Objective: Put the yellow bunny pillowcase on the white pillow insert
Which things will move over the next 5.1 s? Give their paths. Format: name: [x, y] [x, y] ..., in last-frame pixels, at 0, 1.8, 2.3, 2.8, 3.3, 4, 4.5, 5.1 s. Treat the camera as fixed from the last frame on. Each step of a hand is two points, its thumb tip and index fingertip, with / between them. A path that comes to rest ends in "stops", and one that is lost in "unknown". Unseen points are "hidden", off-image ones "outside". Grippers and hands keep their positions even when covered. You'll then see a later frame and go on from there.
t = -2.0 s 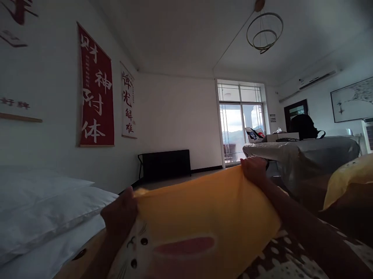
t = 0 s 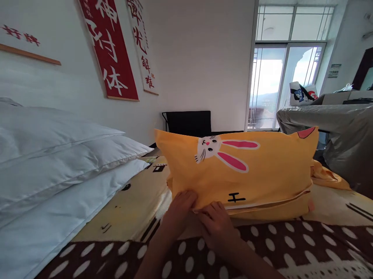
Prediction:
pillow in yellow bunny pillowcase: [239, 175] [241, 180] [207, 190] [207, 183] [205, 172] stops
right hand: [203, 221]/[195, 217] [364, 180]/[367, 178] [282, 200]/[275, 200] [289, 201]/[281, 201] [284, 190]/[278, 191] [285, 193]/[278, 195] [284, 192]/[278, 195] [283, 189]/[280, 191]

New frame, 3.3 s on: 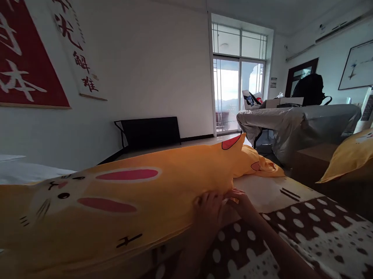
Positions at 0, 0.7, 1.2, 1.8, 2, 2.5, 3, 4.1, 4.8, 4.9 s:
pillow in yellow bunny pillowcase: [131, 201] [135, 204] [136, 204] [137, 201] [135, 203] [136, 204] [136, 204] [138, 200] [118, 189] [124, 189]
left hand: [222, 204]/[223, 199] [217, 204]/[221, 202] [219, 210]/[221, 208] [218, 209]/[220, 208] [218, 211]/[221, 211] [222, 205]/[221, 205] [219, 206]/[220, 204] [212, 210]/[213, 214] [195, 202]/[199, 200] [191, 205]/[195, 204]
right hand: [226, 199]/[221, 201] [228, 201]/[222, 206] [227, 200]/[221, 205] [228, 197]/[226, 199] [226, 198]/[225, 200] [225, 201]/[223, 203] [222, 204]/[220, 206] [219, 207]/[216, 211] [200, 196]/[195, 199] [196, 198]/[191, 202]

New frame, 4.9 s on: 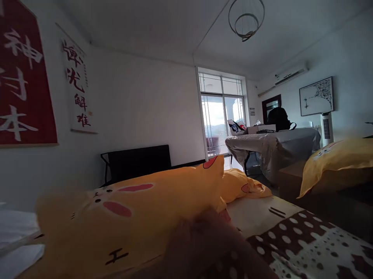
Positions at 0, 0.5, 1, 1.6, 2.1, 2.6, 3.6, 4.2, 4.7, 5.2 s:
pillow in yellow bunny pillowcase: [137, 219] [156, 221] [156, 226] [158, 225] [158, 225] [158, 225] [151, 230] [145, 238] [149, 240] [150, 239]
left hand: [193, 229]/[196, 229] [186, 252]/[191, 243] [179, 260]/[186, 250] [171, 257]/[174, 262] [175, 258]/[177, 255] [164, 259]/[168, 262] [138, 263]/[149, 253] [173, 260]/[180, 251] [170, 270]/[176, 273] [156, 270]/[162, 275]
right hand: [197, 221]/[193, 226] [185, 252]/[181, 253] [190, 257]/[183, 255] [187, 255]/[185, 256] [187, 254]/[186, 258] [186, 254]/[185, 256] [190, 255]/[188, 254] [215, 229]/[206, 222] [185, 264]/[176, 267] [187, 266]/[181, 269]

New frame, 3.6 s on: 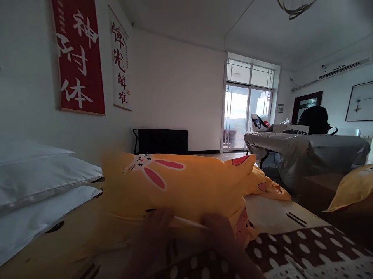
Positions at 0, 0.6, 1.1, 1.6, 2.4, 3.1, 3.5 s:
pillow in yellow bunny pillowcase: [174, 198] [170, 203] [173, 205] [174, 204] [176, 204] [177, 208] [175, 210]
left hand: [162, 221]/[171, 215] [192, 227]/[197, 222] [190, 234]/[193, 238] [178, 231]/[183, 236] [170, 225]/[174, 231] [159, 240]/[168, 238] [147, 250]/[157, 251]
right hand: [205, 228]/[203, 227] [231, 213]/[223, 204] [202, 233]/[194, 234] [203, 236]/[199, 237] [202, 233]/[200, 240] [169, 239]/[167, 239] [169, 251]/[170, 252]

